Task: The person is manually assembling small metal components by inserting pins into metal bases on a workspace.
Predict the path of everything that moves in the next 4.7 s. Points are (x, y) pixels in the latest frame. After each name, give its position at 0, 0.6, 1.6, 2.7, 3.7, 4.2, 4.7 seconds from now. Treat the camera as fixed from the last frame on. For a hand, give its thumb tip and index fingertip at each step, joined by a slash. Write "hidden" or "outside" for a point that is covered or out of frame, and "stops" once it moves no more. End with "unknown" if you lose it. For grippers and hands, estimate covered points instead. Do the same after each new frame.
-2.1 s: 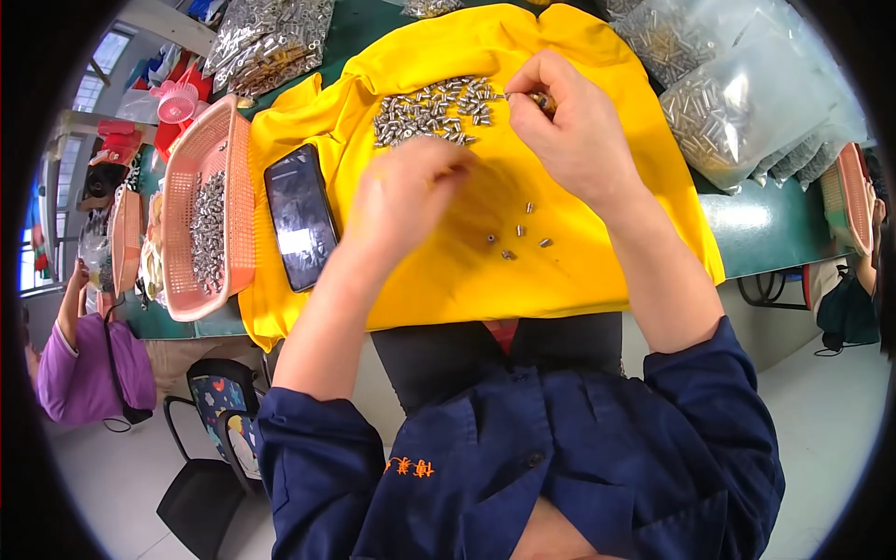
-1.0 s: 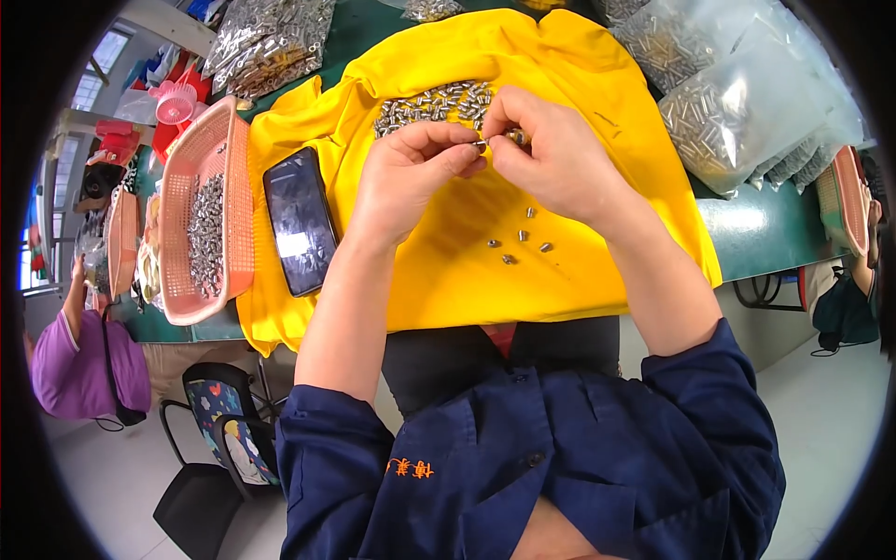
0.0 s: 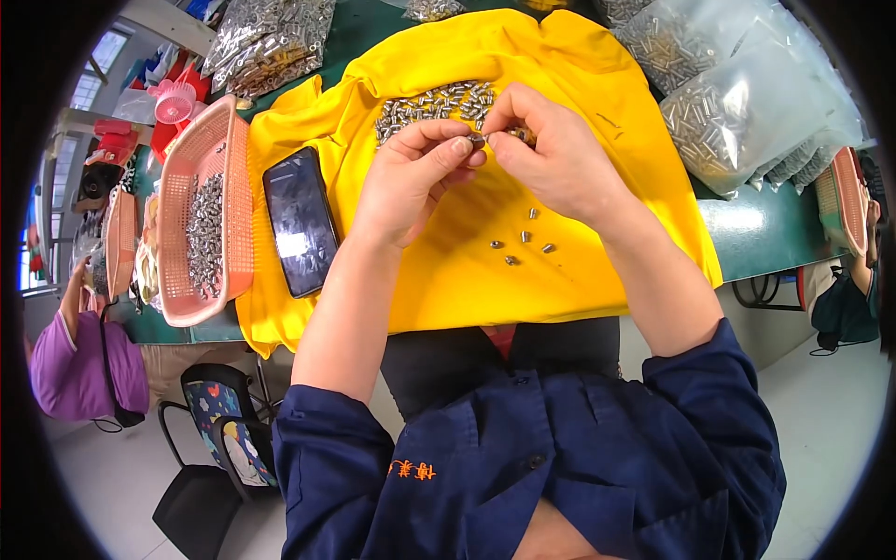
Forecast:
brass-handled pin tool: (514, 136) (515, 134) (517, 134) (517, 132) (551, 102) (534, 106) (515, 132)
small silver metal base: (476, 141) (468, 175) (540, 226) stops
small silver metal base: hidden hidden (475, 145) (467, 141) (509, 208) (525, 238) (525, 238)
left hand: (457, 142)/(464, 129) (452, 137)/(457, 131) (468, 152)/(469, 138) (455, 144)/(463, 129) (494, 207)/(505, 196) (468, 145)/(467, 136) (464, 142)/(469, 131)
right hand: (498, 140)/(498, 134) (503, 134)/(504, 127) (504, 139)/(505, 129) (504, 135)/(506, 127) (526, 109)/(526, 106) (521, 108)/(522, 104) (505, 140)/(505, 131)

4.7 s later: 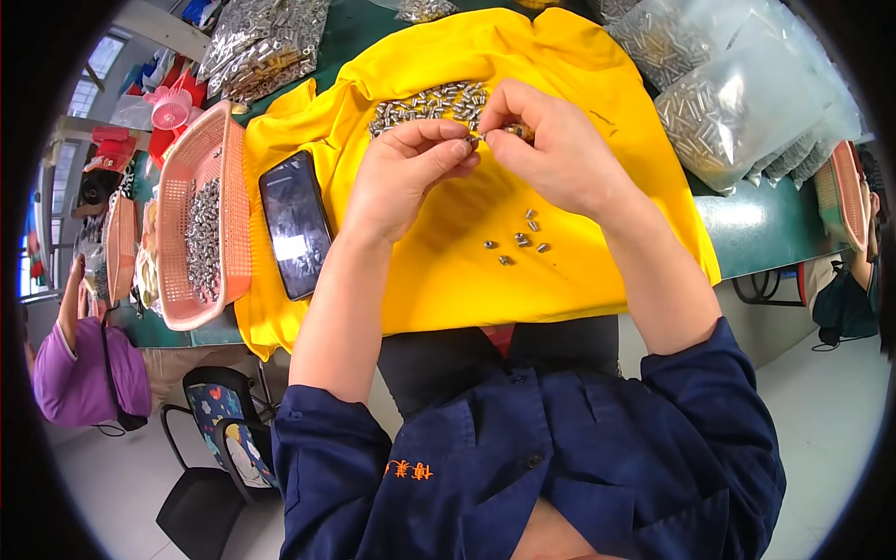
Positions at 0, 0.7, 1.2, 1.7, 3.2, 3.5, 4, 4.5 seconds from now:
brass-handled pin tool: (507, 132) (512, 129) (505, 134) (506, 138) (526, 113) (519, 124) (504, 139) (518, 122)
small silver metal base: (470, 140) (469, 139) (468, 138) (473, 145) (527, 225) stops
right hand: (497, 140)/(497, 130) (499, 133)/(502, 127) (490, 139)/(491, 132) (489, 143)/(495, 135) (510, 115)/(510, 109) (506, 127)/(503, 120) (497, 138)/(504, 133) (505, 123)/(511, 116)

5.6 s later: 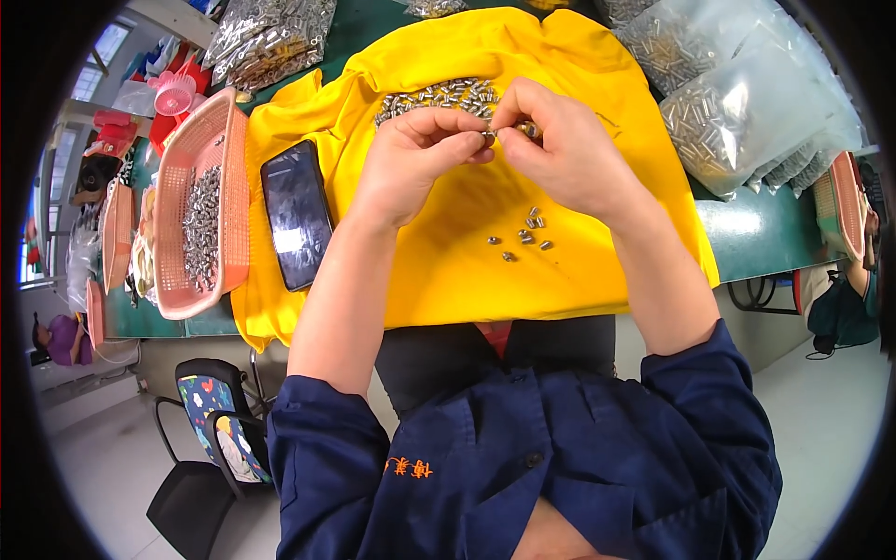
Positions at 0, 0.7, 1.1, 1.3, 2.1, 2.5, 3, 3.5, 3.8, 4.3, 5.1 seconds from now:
brass-handled pin tool: (522, 130) (543, 99) (536, 101) (532, 111) (516, 131) (528, 115) (516, 122) (512, 134) (555, 90) (543, 98) (522, 124)
small silver metal base: (487, 137) (522, 216) (537, 256) stops
small silver metal base: hidden hidden hidden hidden (487, 136) (483, 132) (479, 126) (485, 134) (501, 162) (523, 204) (523, 204)
left hand: (470, 134)/(478, 125) (523, 223)/(536, 208) (446, 142)/(451, 131) (458, 141)/(460, 133) (474, 137)/(479, 124) (459, 142)/(467, 126) (460, 128)/(467, 113) (468, 131)/(473, 119) (507, 193)/(512, 181) (436, 151)/(434, 135) (475, 136)/(476, 121)
right hand: (508, 131)/(511, 123) (528, 99)/(527, 93) (522, 103)/(523, 97) (519, 114)/(519, 106) (504, 134)/(505, 127) (514, 113)/(515, 107) (504, 128)/(506, 121) (499, 135)/(505, 128) (537, 91)/(534, 86) (526, 98)/(526, 93) (510, 131)/(509, 122)

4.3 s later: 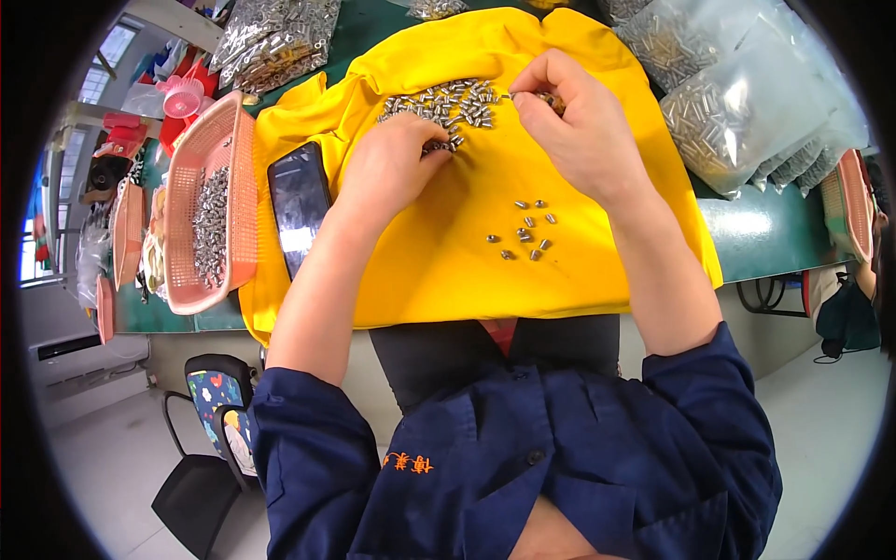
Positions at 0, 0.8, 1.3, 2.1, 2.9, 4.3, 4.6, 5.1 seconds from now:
brass-handled pin tool: (539, 99) (519, 125) (509, 133) (516, 124) (514, 128) (513, 132) (527, 149) (624, 161)
left hand: (439, 152)/(437, 136) (474, 137)/(475, 123) (479, 141)/(481, 131) (459, 126)/(469, 114) (471, 127)/(479, 116) (476, 138)/(479, 127) (482, 155)/(481, 141) (372, 0)/outside
right hand: (522, 99)/(522, 94) (506, 132)/(506, 123) (501, 137)/(504, 132) (504, 129)/(507, 121) (502, 130)/(507, 124) (501, 136)/(504, 128) (515, 154)/(520, 146) (613, 154)/(619, 146)

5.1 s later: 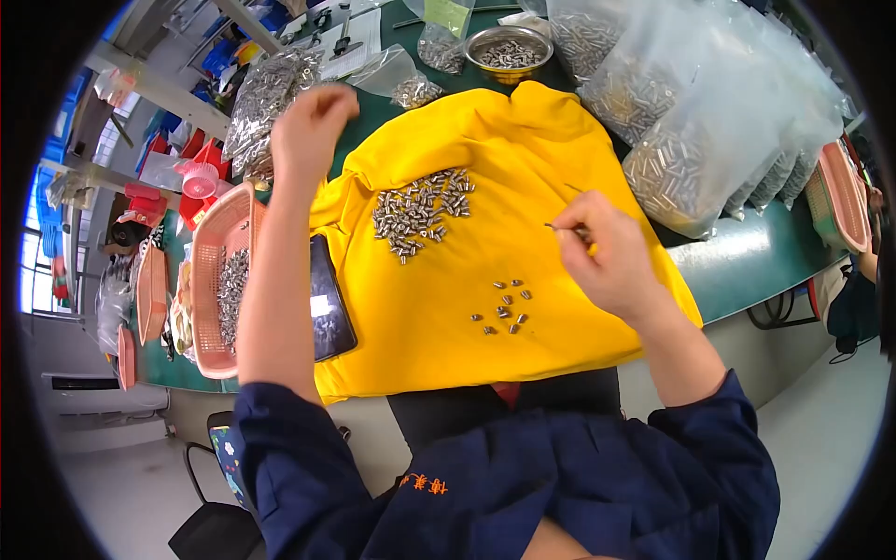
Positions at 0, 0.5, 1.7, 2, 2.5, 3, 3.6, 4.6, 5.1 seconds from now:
brass-handled pin tool: (578, 235) (571, 226) (490, 207) (496, 197) (497, 209) (489, 221) (496, 211) (491, 219) (522, 181)
small silver metal base: hidden hidden hidden hidden (454, 218) (461, 221) (464, 216) (467, 223) (488, 250)
left hand: (349, 103)/(349, 98) (371, 56)/(369, 52) (442, 210)/(444, 203) (442, 207)/(438, 198) (457, 227)/(455, 207) (464, 225)/(465, 214) (460, 220)/(461, 209) (459, 221)/(463, 211) (479, 275)/(493, 264)
right hand: (567, 230)/(571, 223) (557, 228)/(560, 219) (474, 215)/(476, 206) (482, 202)/(485, 194) (482, 214)/(481, 211) (483, 223)/(487, 220) (482, 214)/(484, 205) (481, 221)/(484, 215) (503, 183)/(505, 180)

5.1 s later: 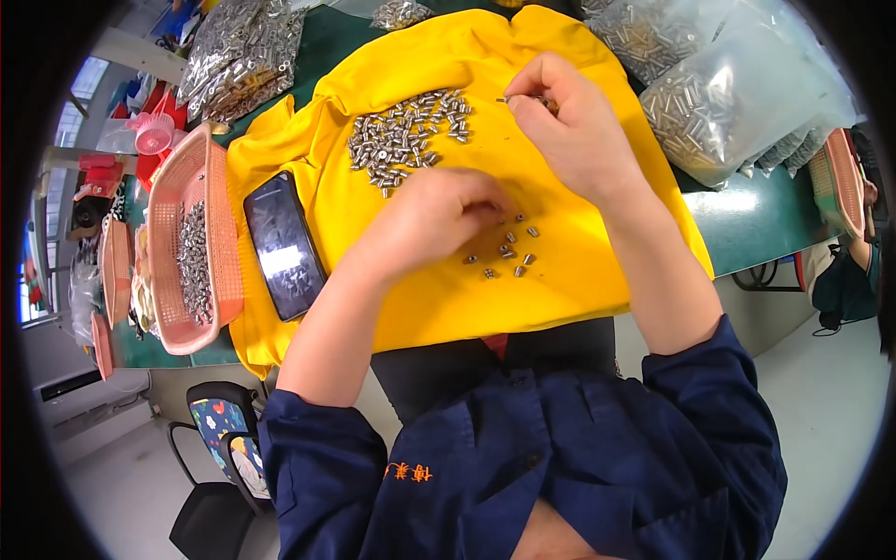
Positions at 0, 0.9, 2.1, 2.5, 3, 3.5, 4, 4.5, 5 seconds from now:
brass-handled pin tool: (536, 101) (518, 125) (494, 141) (509, 127) (511, 128) (517, 121) (530, 102) (519, 118) (509, 134)
small silver metal base: (492, 178) (525, 231) stops
small silver metal base: hidden (464, 130) hidden (458, 132) (470, 135) (511, 178) (541, 212) stops
left hand: (477, 209)/(493, 196) (451, 135)/(457, 120) (449, 143)/(452, 128) (445, 130)/(451, 118) (450, 134)/(460, 119) (441, 127)/(443, 116) (460, 135)/(463, 123) (459, 140)/(463, 124) (464, 145)/(468, 131)
right hand: (513, 101)/(515, 98) (503, 127)/(502, 123) (491, 141)/(496, 137) (494, 133)/(498, 126) (496, 133)/(496, 126) (501, 124)/(503, 116) (514, 103)/(514, 98) (507, 122)/(507, 115) (498, 138)/(501, 132)

